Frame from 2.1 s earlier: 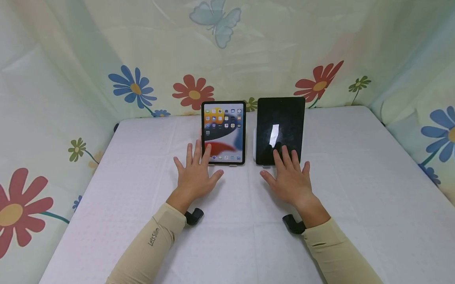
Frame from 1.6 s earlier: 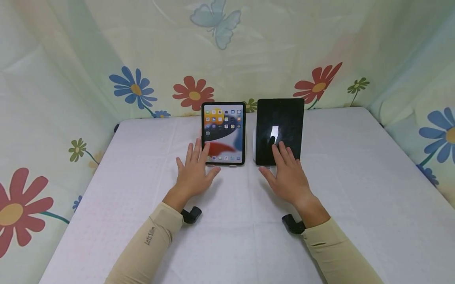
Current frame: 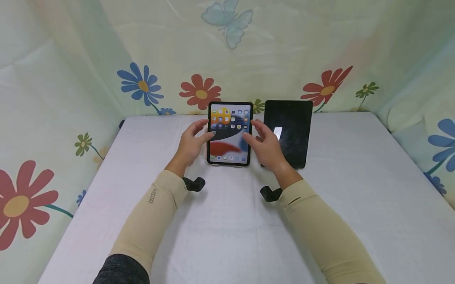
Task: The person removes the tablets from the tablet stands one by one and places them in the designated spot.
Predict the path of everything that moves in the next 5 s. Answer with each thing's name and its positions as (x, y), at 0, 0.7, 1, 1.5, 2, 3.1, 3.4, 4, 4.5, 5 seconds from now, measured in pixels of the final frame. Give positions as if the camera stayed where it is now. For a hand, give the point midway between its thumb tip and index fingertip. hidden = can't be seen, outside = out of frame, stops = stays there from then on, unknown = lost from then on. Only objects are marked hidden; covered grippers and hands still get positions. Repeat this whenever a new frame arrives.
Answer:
tablet with colorful home screen: (230, 133) (230, 133) (230, 133) (230, 133) (230, 134) (228, 126) (226, 129) (213, 139) (199, 151) (186, 160)
left hand: (220, 126) (224, 117) (226, 116) (229, 115) (229, 115) (223, 112) (220, 114) (207, 122) (194, 132) (183, 142)
right hand: (257, 127) (253, 123) (249, 120) (250, 118) (250, 118) (251, 114) (253, 117) (242, 123) (228, 134) (214, 143)

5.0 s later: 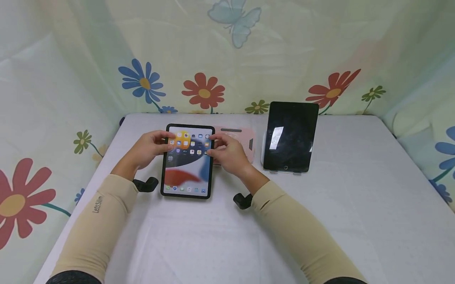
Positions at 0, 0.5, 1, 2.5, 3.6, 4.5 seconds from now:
tablet with colorful home screen: (188, 161) (178, 167) (173, 174) (171, 180) stops
left hand: (185, 142) (176, 149) (172, 155) (172, 160) (171, 159) (185, 151)
right hand: (217, 145) (208, 151) (204, 158) (204, 165) (203, 165) (208, 160)

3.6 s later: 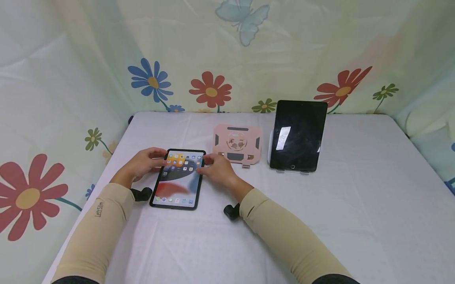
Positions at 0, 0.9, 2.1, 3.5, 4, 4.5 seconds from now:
left hand: (178, 157) (191, 150) (241, 151) (288, 123) (296, 119) (295, 118)
right hand: (209, 164) (214, 158) (308, 153) (337, 127) (331, 124) (328, 122)

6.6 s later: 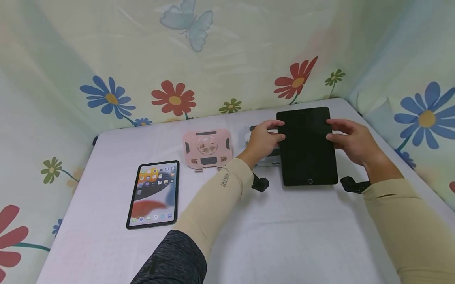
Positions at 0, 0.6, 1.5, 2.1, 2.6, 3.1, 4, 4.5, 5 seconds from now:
black tablet with dark screen: (307, 147) (319, 158) (322, 164) (321, 166) (322, 166) (322, 167) (322, 169) stops
left hand: (295, 130) (304, 141) (307, 148) (307, 153) (308, 154) (309, 157) (313, 160) (315, 162) (315, 163)
right hand: (334, 127) (346, 139) (348, 146) (348, 148) (348, 149) (347, 149) stops

